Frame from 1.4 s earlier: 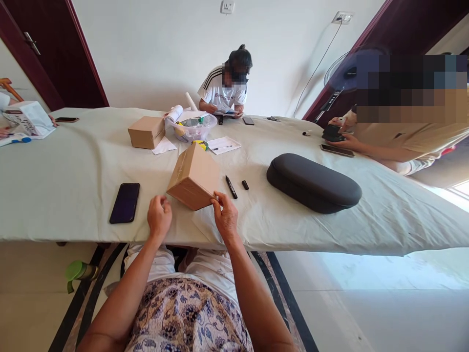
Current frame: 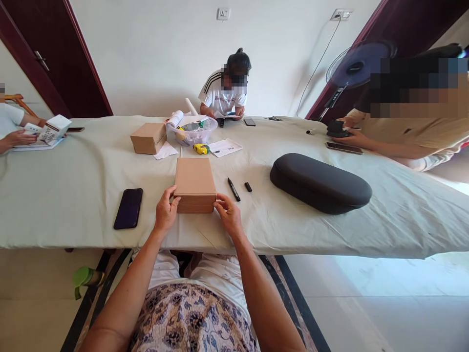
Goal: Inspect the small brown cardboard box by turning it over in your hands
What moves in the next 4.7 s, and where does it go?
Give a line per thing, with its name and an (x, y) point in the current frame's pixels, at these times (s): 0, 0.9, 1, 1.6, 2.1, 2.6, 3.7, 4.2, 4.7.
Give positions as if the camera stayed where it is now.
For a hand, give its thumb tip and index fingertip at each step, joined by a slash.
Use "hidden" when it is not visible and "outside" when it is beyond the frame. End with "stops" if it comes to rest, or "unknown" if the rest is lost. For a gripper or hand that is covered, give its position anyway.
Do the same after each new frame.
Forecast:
left hand: (178, 196)/(176, 187) (196, 196)/(191, 182) (196, 193)/(195, 183) (192, 193)/(192, 184) (184, 192)/(183, 184) (177, 196)/(176, 192) (177, 197)/(176, 193) (179, 198)/(178, 194) (181, 199)/(179, 195)
right hand: (215, 202)/(214, 194) (207, 193)/(202, 191) (207, 192)/(202, 191) (209, 206)/(212, 195) (221, 204)/(222, 197) (214, 207)/(214, 198) (214, 208)/(215, 199) (215, 207)/(216, 201) (215, 206)/(218, 203)

